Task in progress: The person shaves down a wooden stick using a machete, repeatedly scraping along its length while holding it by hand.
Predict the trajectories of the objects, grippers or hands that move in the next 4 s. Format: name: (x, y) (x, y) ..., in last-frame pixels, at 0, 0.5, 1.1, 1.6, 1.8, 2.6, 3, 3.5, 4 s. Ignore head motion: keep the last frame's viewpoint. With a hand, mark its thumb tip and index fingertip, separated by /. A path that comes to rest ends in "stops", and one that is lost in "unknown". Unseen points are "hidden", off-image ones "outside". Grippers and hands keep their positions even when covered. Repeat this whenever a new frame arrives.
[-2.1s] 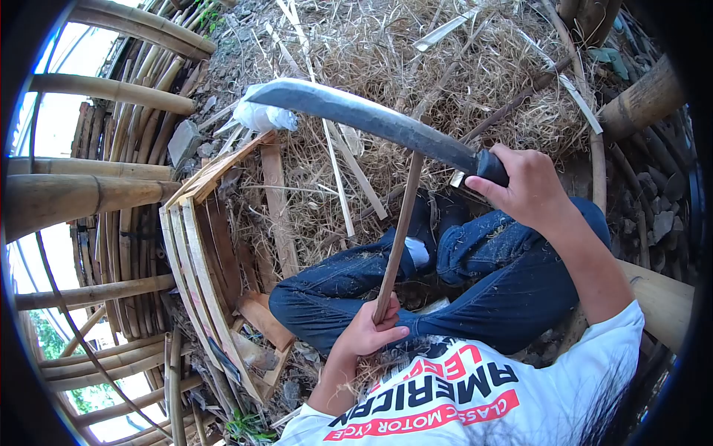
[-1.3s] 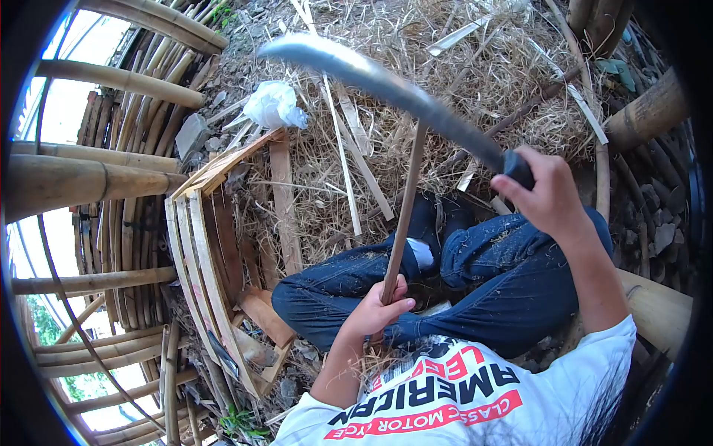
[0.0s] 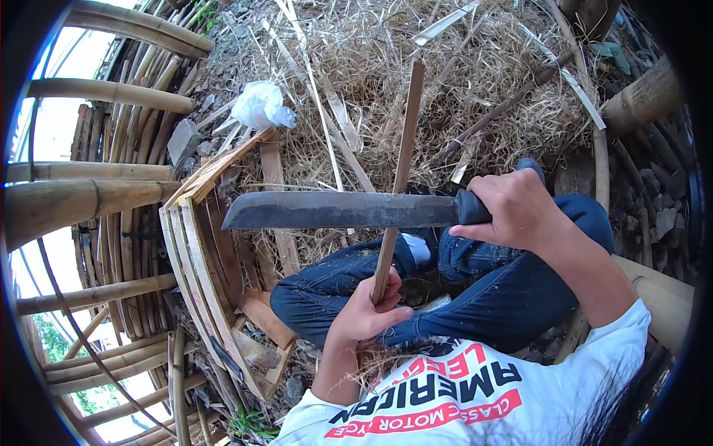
machete with black handle: (379, 210) (380, 211) (392, 114) (381, 199) (395, 114) (392, 69) (393, 236) (389, 185) (383, 229)
flat wooden stick: (399, 195) (399, 195) (386, 218) (387, 206) (398, 214) (390, 203) (408, 194) (400, 199) (396, 200)
left hand: (412, 313)/(393, 296) (408, 316)/(392, 295) (395, 329)/(379, 309) (401, 320)/(380, 302) (404, 329)/(390, 307) (400, 312)/(382, 296) (420, 308)/(402, 288) (419, 315)/(396, 294) (415, 310)/(392, 296)
right hand: (455, 233)/(487, 202) (455, 233)/(487, 201) (478, 174)/(506, 162) (457, 224)/(486, 194) (477, 181)/(506, 166) (492, 180)/(511, 174) (456, 252)/(488, 219) (466, 218)/(501, 191) (453, 249)/(490, 214)

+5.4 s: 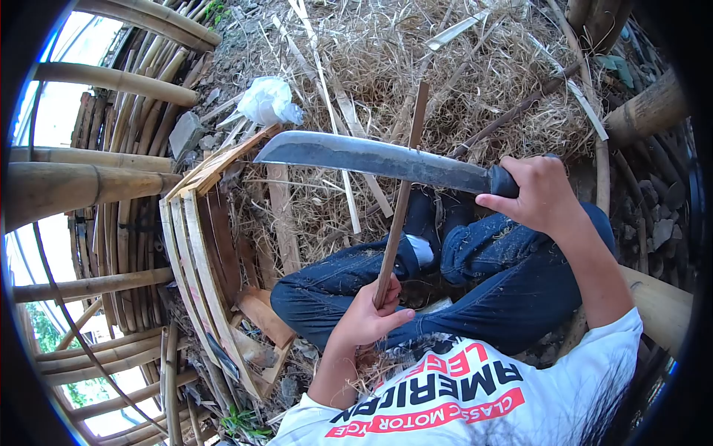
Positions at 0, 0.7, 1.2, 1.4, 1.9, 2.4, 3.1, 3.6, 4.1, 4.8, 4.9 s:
machete with black handle: (408, 164) (442, 78) (400, 176) (400, 210) (405, 219) (398, 215) (393, 212) (403, 174) (415, 124) (402, 151) (394, 207)
flat wooden stick: (402, 206) (379, 211) (414, 203) (414, 191) (422, 194) (424, 193) (417, 196) (419, 201) (444, 195) (421, 193) (427, 186)
left hand: (416, 314)/(390, 301) (396, 316)/(379, 302) (402, 267)/(410, 280) (404, 262)/(410, 279) (432, 285)/(417, 282) (435, 285)/(414, 275) (427, 295)/(407, 286) (436, 291)/(414, 284) (451, 294)/(427, 286) (436, 294)/(412, 287) (440, 294)/(416, 287)
right hand: (480, 201)/(509, 176) (506, 153)/(531, 163) (487, 215)/(495, 190) (476, 239)/(484, 208) (470, 242)/(494, 212) (466, 235)/(491, 206) (461, 236)/(490, 207) (472, 210)/(506, 189) (483, 191)/(517, 176) (475, 204)/(514, 183) (470, 222)/(509, 195)

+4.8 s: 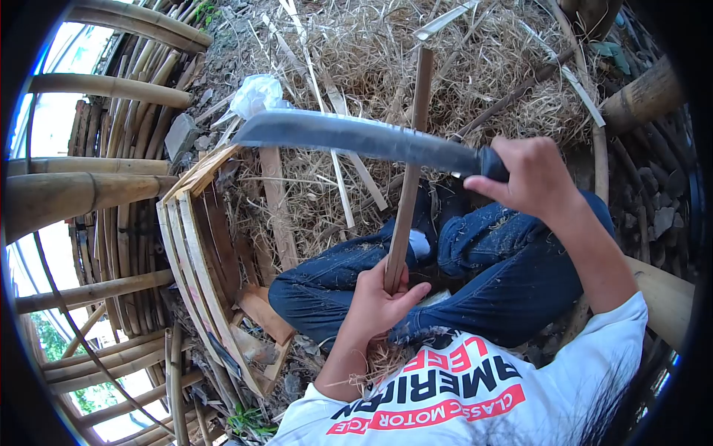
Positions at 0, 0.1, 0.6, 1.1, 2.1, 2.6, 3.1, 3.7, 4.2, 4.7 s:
machete with black handle: (388, 143) (382, 200) (386, 155) (401, 194) (392, 153) (398, 116) (379, 177) (369, 235) (364, 192) (445, 25)
flat wooden stick: (410, 184) (416, 177) (409, 186) (416, 182) (427, 187) (419, 196) (433, 193) (419, 188) (400, 185) (393, 160)
left hand: (429, 287)/(405, 280) (433, 287)/(408, 280) (425, 285)/(400, 284) (431, 289)/(410, 286) (411, 271)/(410, 283) (402, 271)/(403, 282) (402, 289)/(400, 293) (390, 296)/(391, 297) (374, 296)/(377, 300) (397, 259)/(398, 263)
right hand: (465, 194)/(505, 172) (460, 213)/(501, 184) (462, 194)/(505, 173) (468, 217)/(504, 187) (468, 196)/(507, 176) (475, 172)/(510, 151) (476, 206)/(521, 172) (453, 242)/(502, 198) (448, 202)/(489, 160) (510, 91)/(538, 111)

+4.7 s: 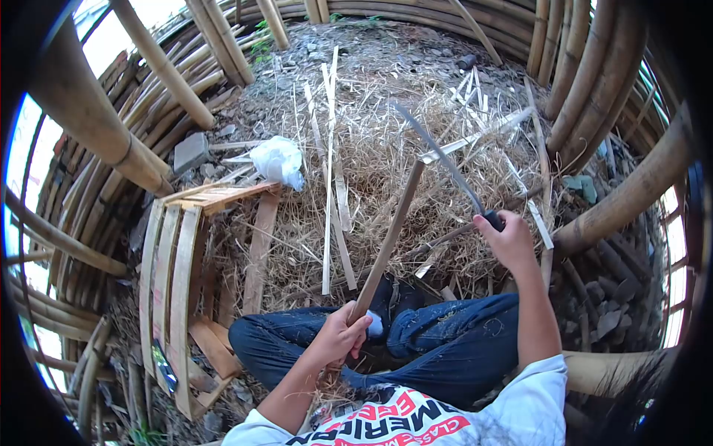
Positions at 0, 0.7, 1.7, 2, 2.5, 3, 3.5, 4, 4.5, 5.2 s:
machete with black handle: (449, 166) (357, 256) (385, 214) (372, 234) (381, 218) (381, 244) (398, 196) (391, 215) (383, 233) (407, 178)
flat wooden stick: (387, 248) (395, 244) (395, 263) (387, 266) (380, 264) (385, 269) (383, 271) (392, 277) (388, 276) (382, 274)
left hand: (372, 317)/(369, 321) (392, 321)/(368, 325) (379, 333)/(374, 319) (373, 337)/(368, 322) (370, 338)/(361, 334) (368, 340)/(361, 336) (362, 342)/(362, 330) (372, 346)/(366, 342) (367, 347)/(362, 342) (358, 354)/(357, 343)
right hand: (476, 218)/(492, 234) (438, 281)/(441, 265) (452, 251)/(456, 240) (444, 253)/(448, 240) (451, 251)/(453, 241) (455, 237)/(454, 236) (462, 232)/(464, 226) (462, 242)/(463, 237) (459, 239)/(460, 229) (467, 227)/(469, 219)

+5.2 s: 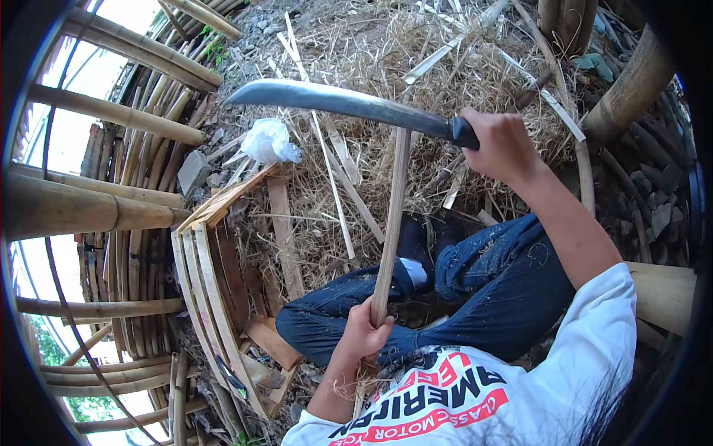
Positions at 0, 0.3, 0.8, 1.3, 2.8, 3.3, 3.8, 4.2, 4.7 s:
machete with black handle: (373, 108) (392, 93) (434, 54) (378, 197) (431, 83) (382, 132) (379, 147) (357, 219) (366, 249)
flat wooden stick: (393, 223) (409, 224) (387, 205) (401, 207) (400, 214) (362, 227) (357, 240) (383, 217) (406, 203)
left hand: (391, 319)/(387, 307) (396, 316)/(393, 307) (398, 287)/(386, 283) (407, 275)/(402, 271) (396, 284)/(382, 284) (381, 275)/(367, 272) (365, 300)/(354, 283) (373, 291)/(382, 297) (401, 270)/(401, 272)
right hand: (469, 140)/(467, 130) (480, 130)/(481, 124) (475, 136)/(482, 133) (463, 179)/(458, 171) (505, 130)/(508, 118) (467, 165)/(469, 151) (461, 178)/(460, 163) (440, 219)/(436, 204) (438, 241)/(432, 229)

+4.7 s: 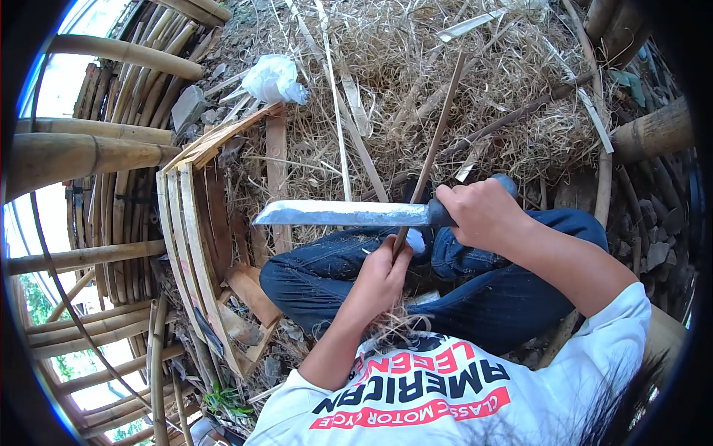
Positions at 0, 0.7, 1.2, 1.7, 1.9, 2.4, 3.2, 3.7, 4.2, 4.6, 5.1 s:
machete with black handle: (373, 214) (364, 228) (372, 202) (375, 191) (359, 193) (360, 197) (371, 166) (364, 179) (372, 186) (394, 91) (368, 199)
flat wooden stick: (427, 169) (416, 163) (413, 149) (404, 151) (400, 146) (418, 148) (419, 139) (407, 153) (417, 151) (423, 139) (427, 128)
left hand: (409, 245)/(408, 246) (399, 243)/(403, 246) (400, 236)/(406, 239) (389, 244)/(393, 245) (390, 237)/(394, 240) (402, 242)/(406, 243) (403, 238)/(405, 238) (395, 254)/(399, 254) (402, 248)/(406, 249) (402, 250)/(406, 258) (409, 248)/(411, 253)
right hand: (455, 220)/(452, 205) (453, 230)/(451, 214) (468, 199)/(466, 183) (474, 185)/(471, 167) (450, 206)/(451, 185) (459, 201)/(459, 187) (478, 176)/(478, 159) (468, 184)/(470, 170) (475, 197)/(472, 180) (493, 158)/(500, 143) (473, 193)/(481, 174)

